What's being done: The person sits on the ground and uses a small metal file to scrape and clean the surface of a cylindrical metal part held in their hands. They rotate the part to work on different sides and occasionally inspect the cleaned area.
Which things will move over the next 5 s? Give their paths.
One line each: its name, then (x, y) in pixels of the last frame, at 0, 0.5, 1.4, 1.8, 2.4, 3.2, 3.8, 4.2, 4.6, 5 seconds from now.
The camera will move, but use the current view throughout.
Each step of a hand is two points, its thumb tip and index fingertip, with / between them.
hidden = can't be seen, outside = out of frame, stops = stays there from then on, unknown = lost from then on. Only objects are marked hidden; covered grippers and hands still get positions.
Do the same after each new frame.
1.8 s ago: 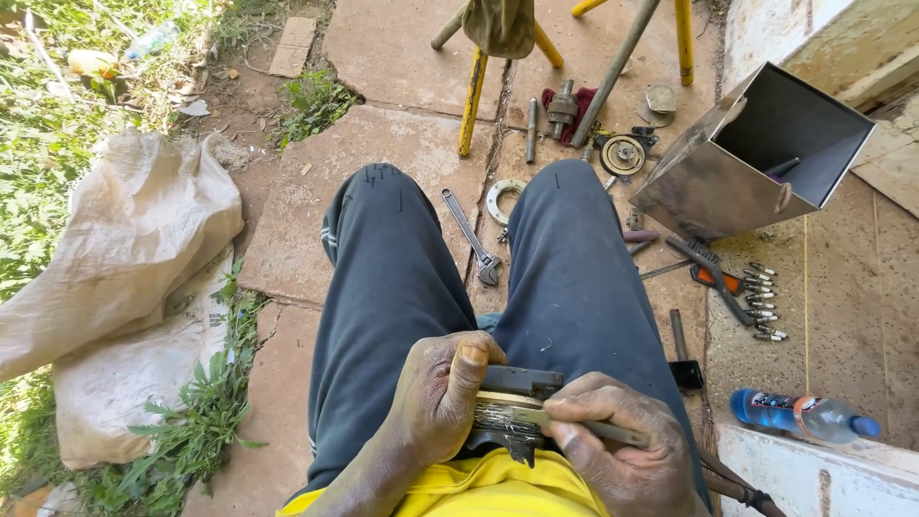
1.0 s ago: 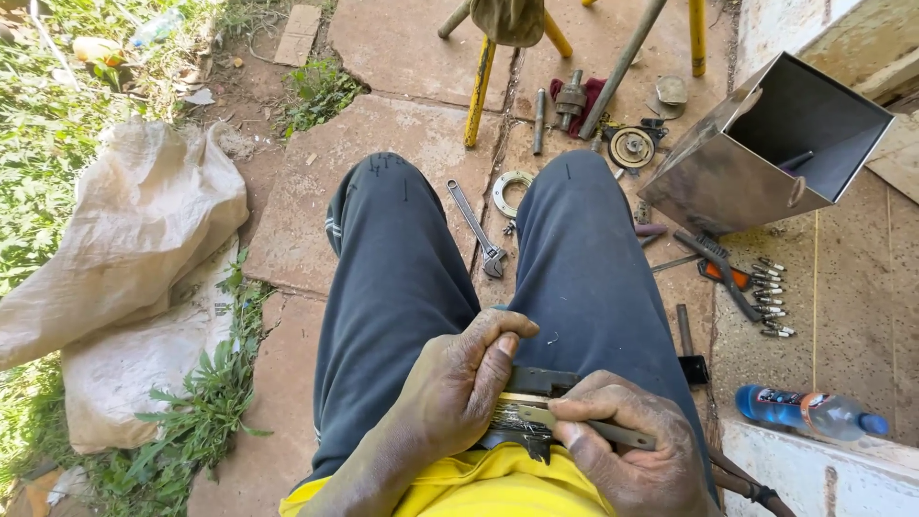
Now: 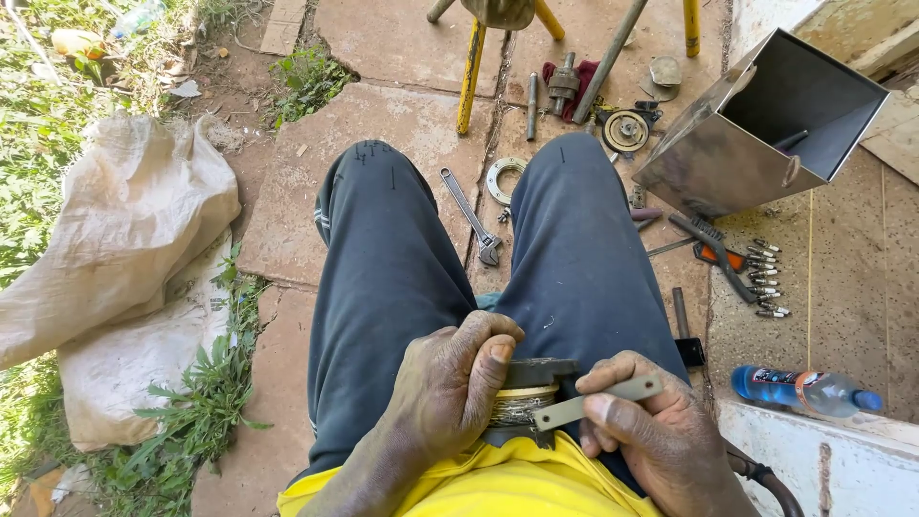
small flat metal file: (597, 402) (592, 390) (597, 392) (594, 398) (594, 395) (578, 407) (600, 393) (612, 400) (608, 400) (611, 423)
left hand: (504, 341)/(517, 338) (508, 334)/(514, 336) (501, 333)/(510, 344) (499, 329)/(509, 342) (502, 329)/(513, 343) (500, 329)/(514, 345) (496, 341)/(516, 350) (485, 317)/(504, 357) (498, 329)/(509, 357) (497, 332)/(507, 357)
right hand: (601, 404)/(587, 388) (587, 390)/(562, 379) (581, 401)/(569, 383) (572, 410)/(565, 388) (571, 405)/(562, 383) (547, 421)/(543, 403) (581, 399)/(569, 388) (587, 409)/(567, 390) (596, 409)/(606, 395) (598, 440)/(600, 420)

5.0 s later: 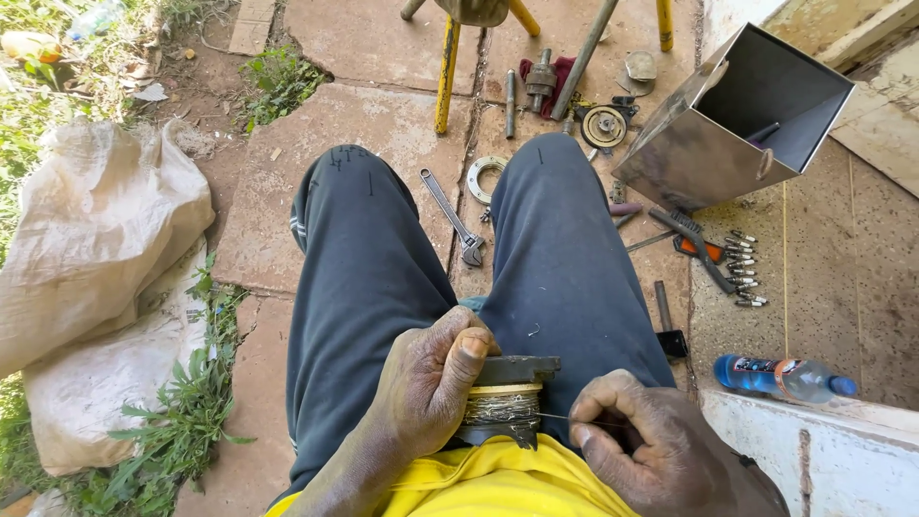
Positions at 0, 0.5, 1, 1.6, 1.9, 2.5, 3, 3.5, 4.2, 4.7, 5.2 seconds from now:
cylindrical metal part with black flange: (503, 398) (509, 405) (512, 406) (509, 408) (516, 408) (517, 409) (518, 407) (515, 406) (511, 413) stops
small flat metal file: (596, 422) (592, 429) (591, 430) (581, 432) (592, 442) (587, 440) (585, 436) (562, 443) (588, 430) stops
thin strand of string: (551, 416) (525, 418) hidden hidden hidden hidden hidden hidden hidden hidden hidden
left hand: (478, 337)/(490, 361) (491, 346)/(494, 374) (495, 351)/(500, 375) (486, 344)/(496, 374) (490, 348)/(502, 376) (508, 358)/(505, 379) (506, 358)/(507, 380) (498, 354)/(497, 384) stops
right hand: (584, 440)/(584, 420) (575, 446)/(565, 416) (570, 448)/(559, 426) (552, 451)/(545, 430) (564, 462)/(564, 440) (556, 458)/(557, 433) (558, 455)/(558, 430) (535, 465)/(535, 437) (557, 442)/(557, 421) (549, 443)/(548, 426) (563, 440)/(561, 421)

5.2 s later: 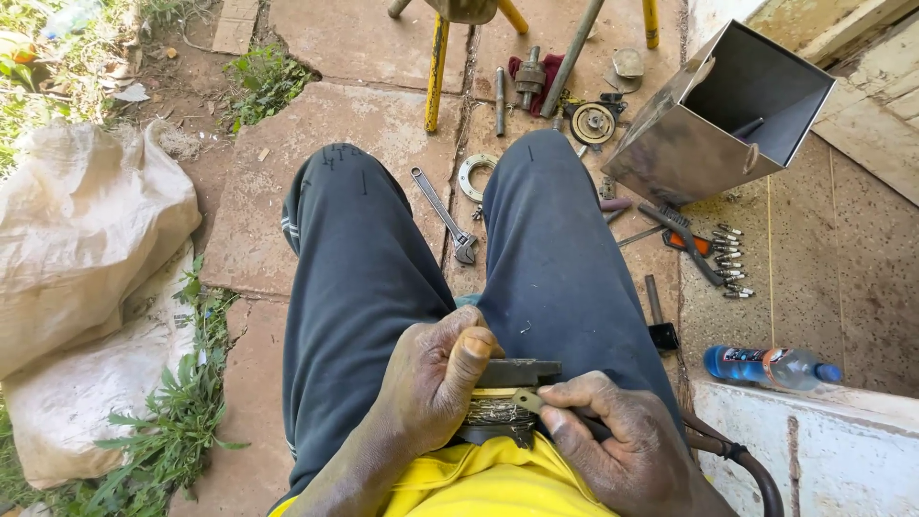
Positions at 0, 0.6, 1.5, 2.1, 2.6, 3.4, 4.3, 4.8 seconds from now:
cylindrical metal part with black flange: (501, 399) (502, 396) (499, 393) (504, 399) (506, 402) (506, 397) (524, 389) (508, 398)
small flat metal file: (572, 416) (570, 407) (567, 412) (578, 414) (569, 414) (586, 415) (588, 376) (585, 393)
left hand: (484, 335)/(484, 371) (484, 327)/(487, 366) (479, 323)/(482, 361) (491, 334)/(485, 371) (500, 346)/(481, 378) (495, 337)/(490, 372) (504, 428)/(509, 409) (478, 441)/(491, 407)
right hand: (554, 426)/(551, 407) (568, 423)/(546, 384) (551, 416)/(549, 398) (550, 427)/(554, 405) (543, 429)/(546, 422) (568, 446)/(566, 413) (572, 387)/(560, 374) (568, 408)/(554, 393)

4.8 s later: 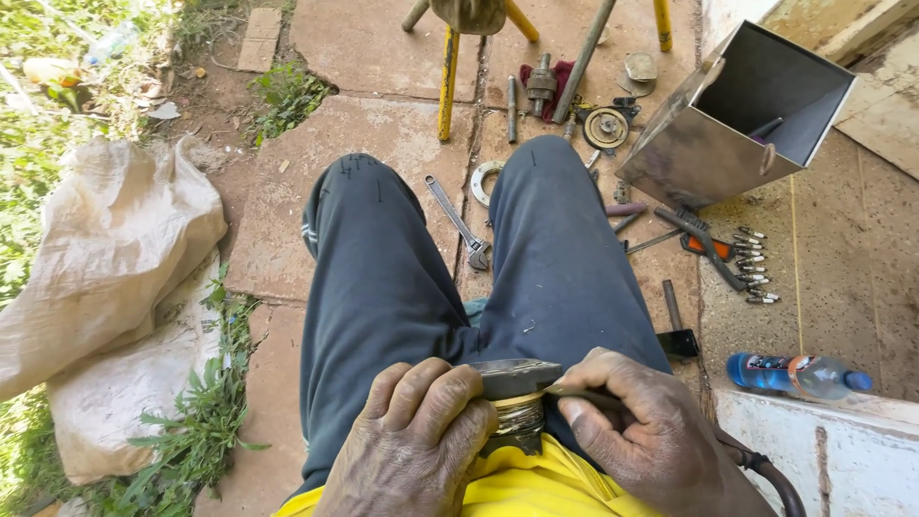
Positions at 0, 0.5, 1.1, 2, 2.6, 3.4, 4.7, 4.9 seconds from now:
cylindrical metal part with black flange: (514, 402) (499, 405) (490, 392) (502, 397) (496, 393) (489, 384) (497, 387) (487, 387)
small flat metal file: (592, 398) (566, 381) (569, 366) (565, 371) (558, 365) (564, 350) stops
thin strand of string: hidden hidden (368, 356) (347, 364) stops
left hand: (484, 444)/(496, 411) (469, 444)/(471, 416) (352, 382)/(340, 364) (466, 424)/(476, 400) (460, 417)/(451, 405) (427, 427)/(425, 421) (463, 407)/(448, 392) (440, 419)/(430, 405)
right hand: (575, 413)/(561, 398) (531, 401)/(523, 361) (536, 384)/(529, 342) (533, 389)/(525, 347) (527, 384)/(519, 347) (535, 369)/(524, 334) stops

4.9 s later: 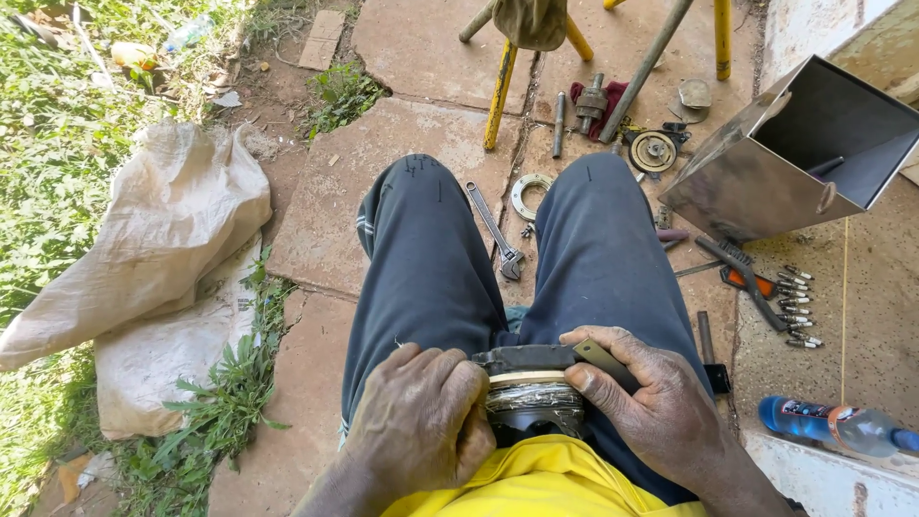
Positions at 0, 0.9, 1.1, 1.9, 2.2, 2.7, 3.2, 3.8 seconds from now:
cylindrical metal part with black flange: (531, 389) (531, 386) (533, 375) (513, 366) (511, 367) (519, 360) (511, 364) (569, 346)
small flat metal file: (607, 365) (614, 357) (602, 360) (576, 370) (587, 369) (594, 359) (583, 359) (659, 331)
thin strand of string: hidden hidden hidden (492, 368) (455, 349) (464, 337) (443, 358) (477, 346)
left hand: (484, 414)/(476, 399) (487, 403)/(483, 389) (499, 402)/(494, 391) (484, 380)/(481, 366) (442, 363)/(440, 356) (444, 337)/(450, 323) (410, 317)/(412, 302) (447, 358)/(479, 321)
right hand: (574, 378)/(567, 344) (574, 376)/(573, 335) (555, 379)/(563, 309) (538, 388)/(525, 348) (553, 386)/(534, 354) (568, 390)/(539, 326) (554, 369)/(527, 344) (643, 346)/(610, 316)

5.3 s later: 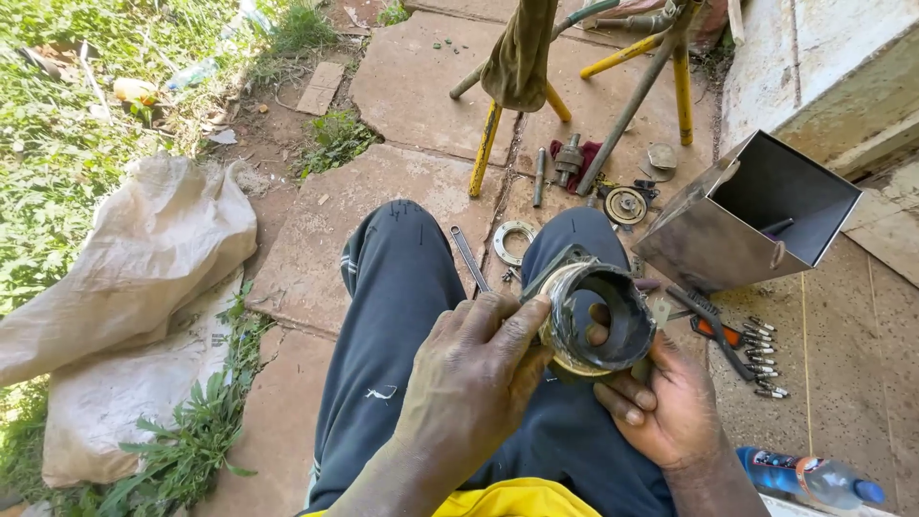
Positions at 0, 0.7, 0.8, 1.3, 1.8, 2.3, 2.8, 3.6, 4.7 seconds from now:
cylindrical metal part with black flange: (595, 316) (592, 336) (595, 343) (566, 383) (517, 382) (512, 385) (506, 393) (510, 400) (533, 390)
small flat metal file: (649, 333) (653, 319) (654, 320) (637, 345) (583, 373) (584, 393) (565, 406) (574, 407) (627, 371)
thin strand of string: hidden hidden (536, 351) (483, 361) (416, 375) (475, 370) (477, 364) (465, 387) (453, 370)
left hand: (548, 355)/(546, 303) (538, 364)/(543, 345) (527, 363)/(530, 356) (494, 349)/(501, 349) (431, 394)/(438, 376) (485, 388)/(480, 373) (479, 394)/(474, 400) (477, 403)/(466, 399) (444, 389)/(466, 335)
right hand: (660, 329)/(617, 321) (649, 339)/(620, 340) (650, 340)/(626, 344) (622, 345)/(583, 354) (557, 376)/(533, 359) (545, 399)/(531, 365) (530, 415)/(524, 373) (539, 404)/(522, 374) (606, 370)/(567, 356)

